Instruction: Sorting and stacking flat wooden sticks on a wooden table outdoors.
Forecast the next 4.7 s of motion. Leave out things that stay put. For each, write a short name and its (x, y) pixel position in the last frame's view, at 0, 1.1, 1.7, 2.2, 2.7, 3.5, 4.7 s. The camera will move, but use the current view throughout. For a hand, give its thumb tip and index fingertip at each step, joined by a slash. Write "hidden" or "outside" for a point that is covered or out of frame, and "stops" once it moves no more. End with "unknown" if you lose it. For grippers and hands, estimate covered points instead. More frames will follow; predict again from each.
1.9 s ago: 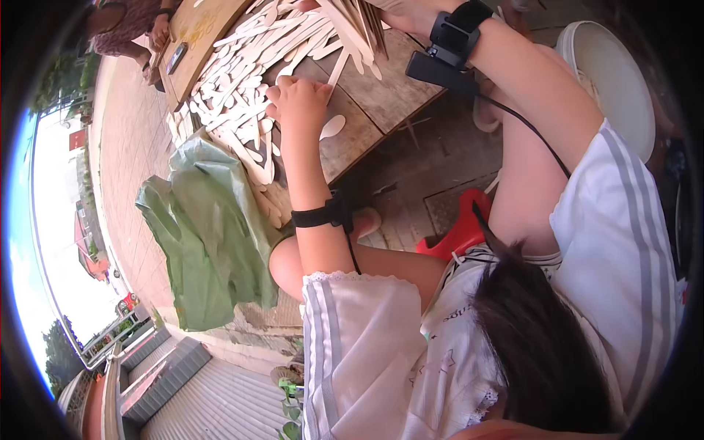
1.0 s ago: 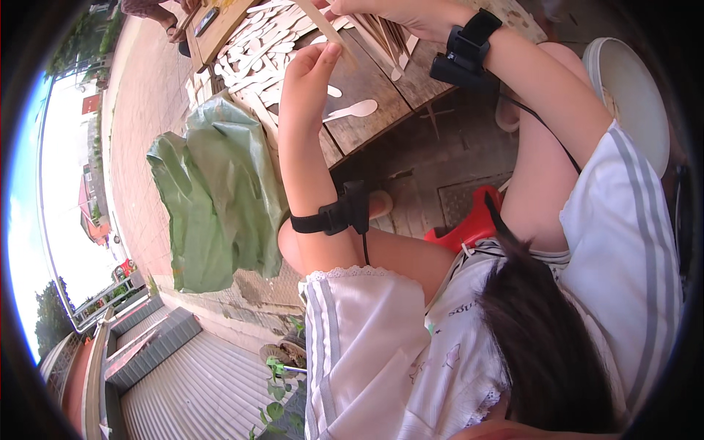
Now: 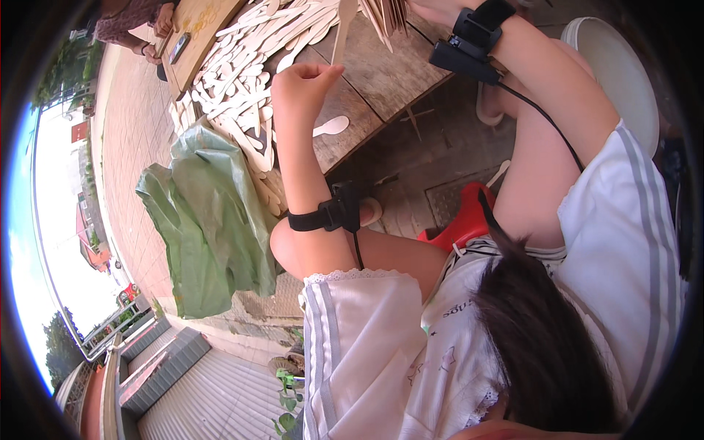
bundle of wooden spoons: (384, 16) (377, 30) (295, 68) (376, 25) outside (292, 62) outside
flat wooden spoon: hidden (308, 43) (278, 96) hidden hidden hidden hidden
flat wooden spoon: hidden hidden hidden hidden (346, 29) (323, 92) hidden
left hand: (339, 71)/(328, 79) (302, 71)/(291, 71) (275, 89)/(267, 87) (301, 56)/(302, 45) (337, 54)/(326, 53) (285, 90)/(274, 93) (327, 67)/(314, 69)
right hand: outside (332, 2)/outside (286, 97)/(252, 85) outside outside (309, 90)/(284, 75) outside

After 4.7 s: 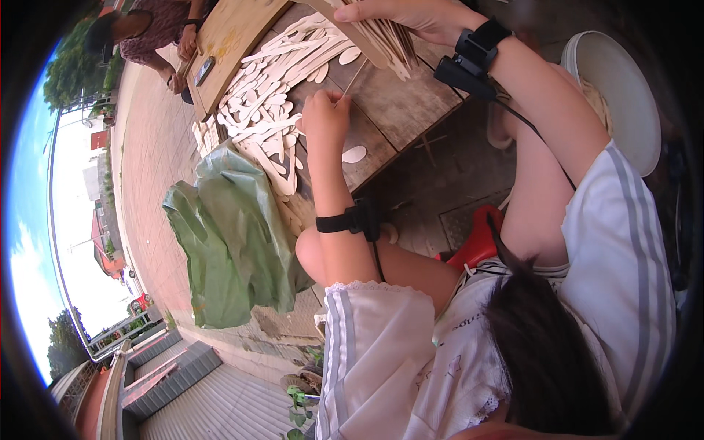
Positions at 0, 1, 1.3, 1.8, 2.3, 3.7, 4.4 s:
bundle of wooden spoons: (380, 35) (341, 68) (422, 13) outside (341, 27) (348, 24) (339, 41)
flat wooden spoon: (354, 78) (314, 66) hidden hidden hidden hidden hidden
flat wooden spoon: hidden hidden (390, 22) (379, 39) (353, 76) hidden hidden
flat wooden spoon: hidden hidden hidden (396, 83) (396, 83) (390, 83) (364, 75)
left hand: (347, 97)/(335, 99) (289, 80)/(293, 81) (395, 38)/(374, 34) (339, 50)/(337, 51) (290, 58)/(292, 56) (372, 106)/(356, 101) (317, 65)/(323, 64)
right hand: (340, 16)/outside (313, 73)/(309, 64) outside outside (342, 57)/(307, 37) (359, 40)/(330, 6) (334, 76)/(302, 56)

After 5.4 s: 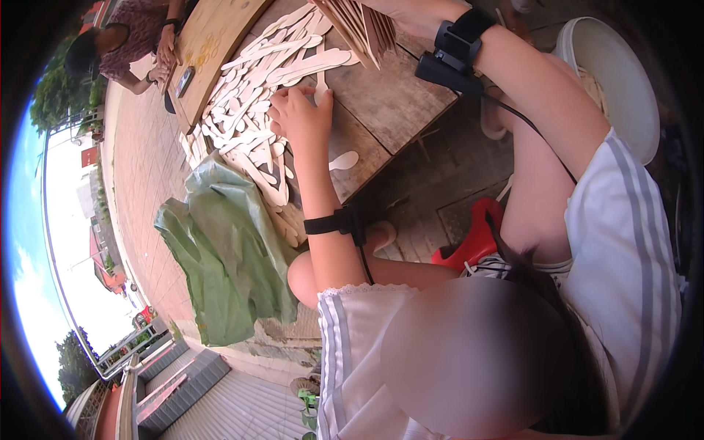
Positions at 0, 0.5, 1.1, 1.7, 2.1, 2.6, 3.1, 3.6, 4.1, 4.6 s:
bundle of wooden spoons: (361, 26) (289, 49) (271, 70) (339, 54) (350, 47) (298, 87) (307, 113) (306, 88) (331, 94) (325, 99)
flat wooden spoon: (321, 75) (285, 109) (269, 100) hidden hidden hidden hidden hidden hidden hidden
flat wooden spoon: hidden hidden hidden hidden (308, 98) (305, 126) (295, 138) hidden hidden hidden
left hand: (329, 92)/(311, 91) (264, 121)/(258, 123) (256, 101)/(256, 113) (345, 100)/(314, 112) (312, 123)/(307, 132) (277, 125)/(272, 125) (267, 114)/(265, 116) (378, 133)/(299, 107) (392, 131)/(330, 110) (392, 147)/(330, 118)
right hand: outside (292, 76)/(264, 43) (280, 100)/(255, 59) (287, 28)/outside (299, 16)/outside (307, 116)/(279, 80) (288, 122)/(280, 125) (289, 115)/(279, 89) (314, 118)/(315, 118) (308, 144)/(295, 112)

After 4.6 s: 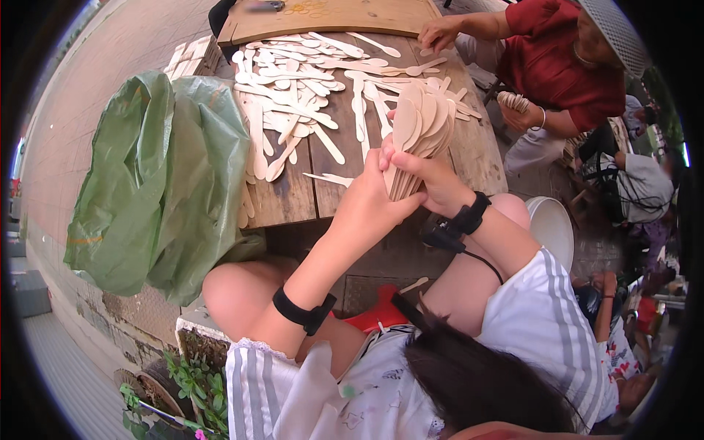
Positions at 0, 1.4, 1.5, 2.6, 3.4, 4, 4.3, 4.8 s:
bundle of wooden spoons: (418, 137) (426, 131) (427, 132) (391, 4) outside outside (364, 3) (382, 10)
left hand: (425, 201)/(387, 148) (329, 176)/(404, 163) (329, 176)/(404, 163) (473, 228)/(476, 225) (419, 234)/(427, 219) (414, 222)/(422, 206) (418, 226)/(427, 212) (421, 230)/(429, 217)
right hand: (397, 153)/(388, 124) (404, 152)/(407, 138) (403, 154)/(407, 139) (385, 12)/(392, 2) (362, 3)/outside (361, 13)/outside (365, 16)/outside (368, 22)/outside

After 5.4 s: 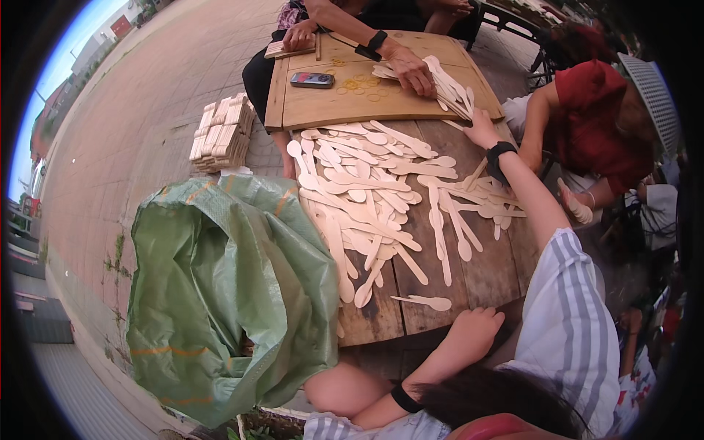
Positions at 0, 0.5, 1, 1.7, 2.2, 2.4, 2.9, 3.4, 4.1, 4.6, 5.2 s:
bundle of wooden spoons: (442, 85) (418, 66) stops
left hand: (488, 330)/(494, 324) (483, 332)/(488, 325) (487, 335)/(492, 326) (491, 376)/(505, 357) (365, 421)/(365, 391) (354, 435)/(366, 411) (345, 437)/(363, 419) (354, 438)/(368, 418) outside/(391, 428) outside outside
right hand: (462, 130)/(475, 110) (439, 93)/(443, 90) (459, 116)/(459, 107) (549, 328)/(552, 305) (548, 328)/(552, 313) (553, 332)/(553, 318) (563, 330)/(558, 319) (561, 331)/(567, 316) (564, 334)/(558, 322) (513, 431)/(504, 418) (504, 426)/(491, 418)

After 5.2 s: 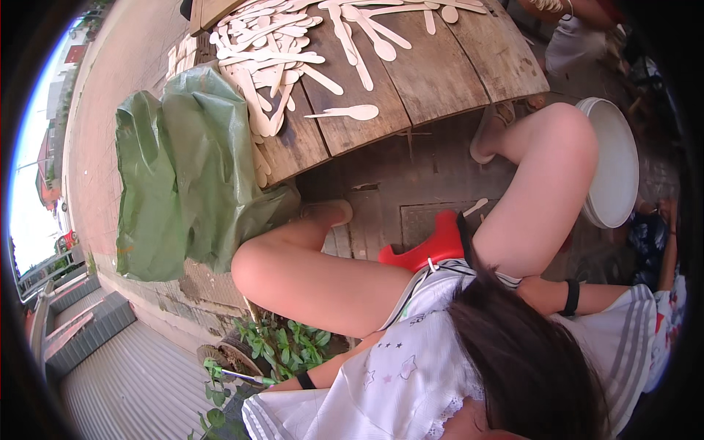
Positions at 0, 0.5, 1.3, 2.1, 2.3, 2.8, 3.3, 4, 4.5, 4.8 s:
flat wooden spoon: hidden hidden hidden (405, 18) (404, 21) (409, 31) (365, 50) (346, 88) (328, 110) (363, 104)
flat wooden spoon: hidden hidden hidden hidden hidden hidden hidden (379, 28) (324, 37) (358, 100)
left hand: (391, 367)/(408, 356) (383, 353)/(396, 343) (343, 102)/(343, 88) (398, 160)/(387, 153) (406, 169)/(396, 160) (416, 141)/(414, 136) (347, 84)/(328, 34) (368, 100)/(374, 87) (331, 101)/(343, 88) (335, 77)/(392, 92)
right hand: (512, 308)/(493, 293) (512, 306)/(491, 298) (416, 2)/outside (405, 24)/(408, 13) (401, 20)/(415, 15) (405, 41)/(421, 42) (393, 30)/(391, 25) (392, 44)/(401, 29) (375, 20)/(369, 20) (374, 56)/(358, 47)

